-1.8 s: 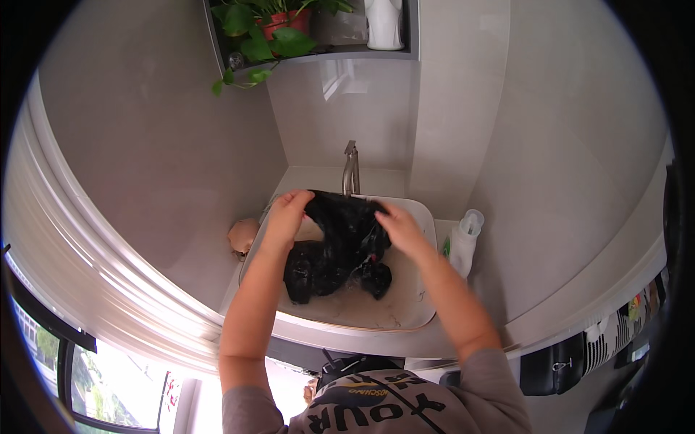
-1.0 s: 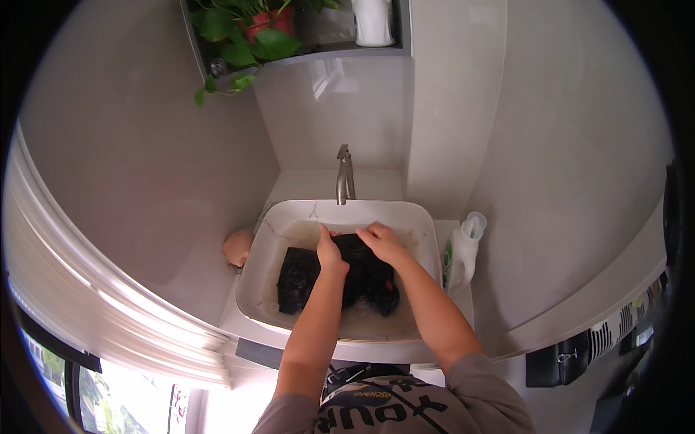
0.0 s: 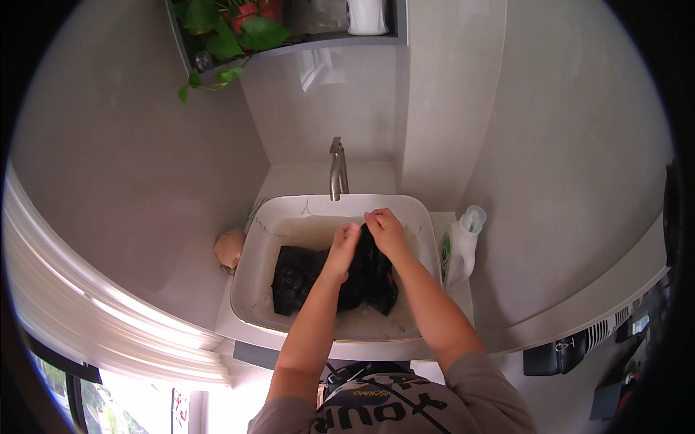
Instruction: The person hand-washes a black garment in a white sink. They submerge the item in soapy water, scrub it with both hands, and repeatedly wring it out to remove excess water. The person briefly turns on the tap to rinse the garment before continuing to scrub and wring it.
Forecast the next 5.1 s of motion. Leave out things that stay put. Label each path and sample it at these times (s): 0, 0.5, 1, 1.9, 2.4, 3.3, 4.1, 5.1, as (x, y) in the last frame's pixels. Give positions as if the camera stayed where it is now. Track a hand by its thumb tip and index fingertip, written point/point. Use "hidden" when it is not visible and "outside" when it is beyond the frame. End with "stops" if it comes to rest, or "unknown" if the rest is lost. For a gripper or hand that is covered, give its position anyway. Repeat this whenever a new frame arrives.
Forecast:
small black garment: (350, 273) (349, 271) (340, 280) (344, 275) (343, 280) (335, 273) (331, 265) (307, 235)
left hand: (354, 222)/(356, 227) (340, 222)/(342, 225) (338, 228)/(347, 229) (343, 224)/(346, 224) (348, 232)/(356, 234) (351, 280)/(336, 254) (314, 279)/(312, 252) (291, 223)/(309, 208)
right hand: (367, 216)/(370, 220) (359, 234)/(366, 228) (343, 233)/(354, 241) (360, 224)/(367, 232) (352, 231)/(361, 237) (353, 262)/(368, 227) (366, 269)/(372, 258) (305, 242)/(311, 222)

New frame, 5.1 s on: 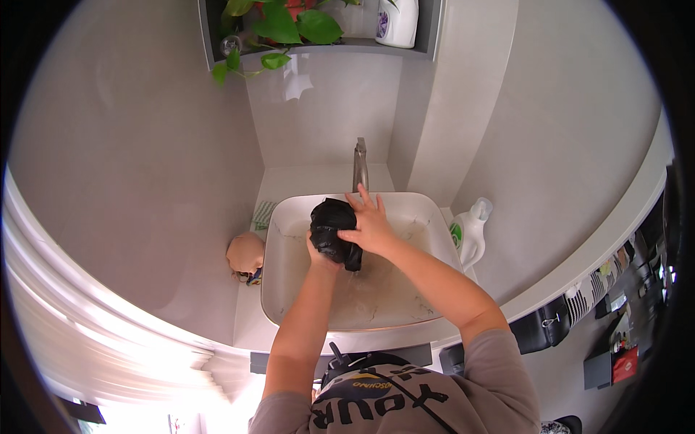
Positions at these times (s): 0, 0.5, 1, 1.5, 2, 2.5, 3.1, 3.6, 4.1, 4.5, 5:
small black garment: (335, 232) (343, 232) (351, 239) (345, 242) (332, 234) (339, 236) (348, 223) (349, 233) (337, 235) (359, 236) (357, 248)
left hand: (315, 221)/(333, 206) (315, 221)/(336, 207) (331, 220)/(353, 215) (335, 230)/(353, 221) (300, 229)/(321, 214) (311, 224)/(331, 216) (317, 222)/(340, 218) (314, 215)/(345, 214) (318, 227)/(336, 213) (326, 225)/(334, 217) (331, 231)/(348, 230)
right hand: (338, 238)/(340, 219) (349, 229)/(360, 209) (356, 241)/(362, 217) (355, 250)/(362, 227) (351, 244)/(357, 227) (347, 243)/(353, 225) (364, 222)/(359, 216) (356, 238)/(377, 205) (344, 239)/(367, 209) (366, 231)/(385, 198) (356, 239)/(373, 204)

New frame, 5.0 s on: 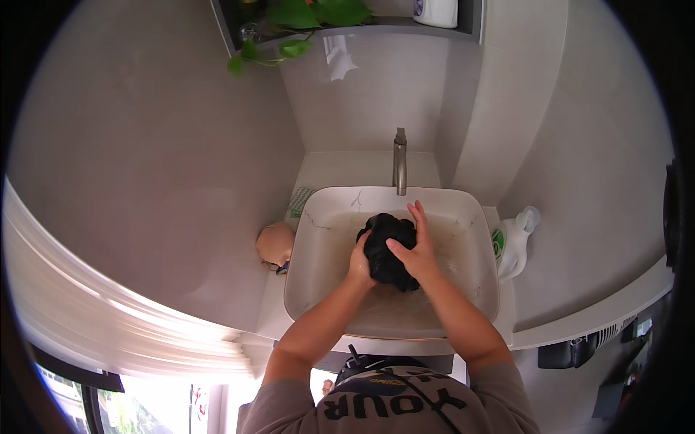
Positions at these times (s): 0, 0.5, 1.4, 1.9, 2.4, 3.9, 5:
small black garment: (390, 251) (383, 241) (394, 246) (395, 250) (400, 252) (348, 249) (271, 267)
left hand: (365, 230)/(384, 229) (354, 226)/(371, 216) (373, 233)/(388, 229) (370, 236)/(388, 234) (372, 236)/(390, 234) (313, 236)/(325, 238) (254, 263)/(269, 251)
right hand: (389, 242)/(410, 205) (426, 220)/(434, 198) (411, 225)/(434, 202) (407, 227)/(432, 204) (411, 226)/(431, 205) (426, 295)/(441, 263) (431, 296)/(447, 271)

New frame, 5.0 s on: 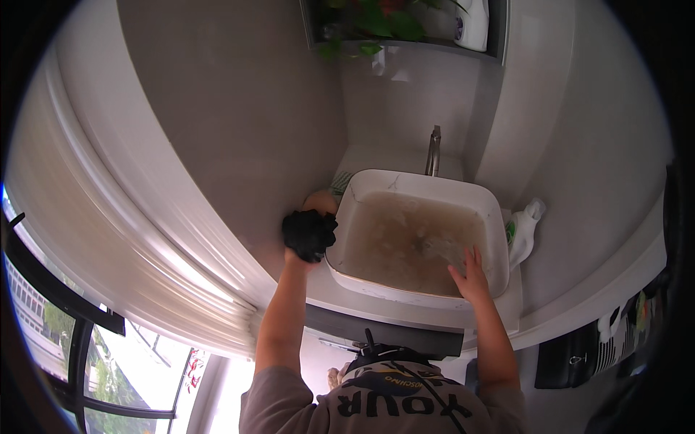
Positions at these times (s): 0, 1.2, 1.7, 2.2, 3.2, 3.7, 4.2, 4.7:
small black garment: (308, 233) (291, 255) stops
dark gray drawstring pants: hidden outside outside outside hidden hidden (612, 371) (498, 188)
left hand: (298, 223)/(311, 215) (339, 276)/(326, 247) (439, 357)/(446, 350) (446, 419)/(445, 417) outside unknown
right hand: (451, 268)/(467, 248) (419, 271)/(428, 258) (458, 423)/(468, 425) outside unknown

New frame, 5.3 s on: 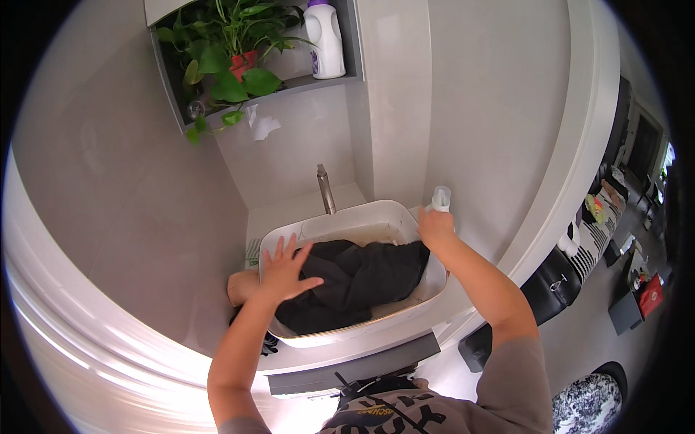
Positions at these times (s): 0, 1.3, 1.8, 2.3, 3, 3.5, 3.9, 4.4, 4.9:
dark gray drawstring pants: (347, 282) (347, 243) (352, 247) (347, 241) (343, 238) (343, 243) (344, 220) (348, 222) (359, 241)
left hand: (321, 282)/(309, 241) (351, 257)/(348, 260) (327, 247)/(335, 256) (353, 290)/(341, 261) (343, 283)/(338, 258) (319, 281)/(301, 259) (302, 258)/(294, 258) (285, 257)/(300, 259) (353, 283)/(336, 264)
right hand: (411, 231)/(421, 217) (379, 273)/(372, 250) (362, 232)/(372, 236) (364, 270)/(355, 240) (365, 275)/(360, 248) (365, 259)/(360, 248) (370, 213)/(366, 206) (377, 227)/(366, 213) (380, 278)/(372, 252)

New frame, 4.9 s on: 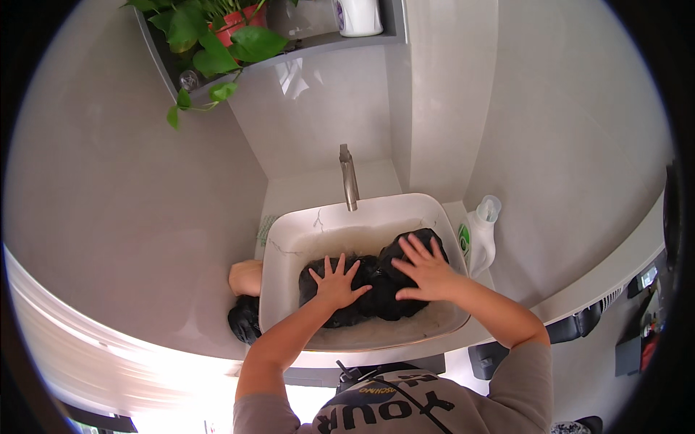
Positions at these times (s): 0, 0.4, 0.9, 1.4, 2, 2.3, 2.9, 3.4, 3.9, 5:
dark gray drawstring pants: (375, 282) (377, 278) (375, 273) (371, 286) (362, 265) (361, 249) (375, 277) (375, 274) (372, 271) (378, 264)
left hand: (370, 289)/(356, 262) (363, 276)/(353, 267) (349, 251)/(347, 249) (339, 280)/(338, 259) (316, 265)/(319, 247) (314, 271)/(315, 256) (373, 290)/(368, 258) (377, 293)/(370, 259) (364, 290)/(362, 258) (346, 281)/(328, 253)
right hand: (400, 297)/(397, 262) (400, 283)/(401, 242) (400, 279)/(398, 243) (389, 275)/(382, 253) (400, 239)/(403, 229) (404, 240)/(406, 234) (421, 294)/(409, 249) (411, 303)/(391, 267) (410, 291)/(401, 252) (415, 286)/(424, 252)

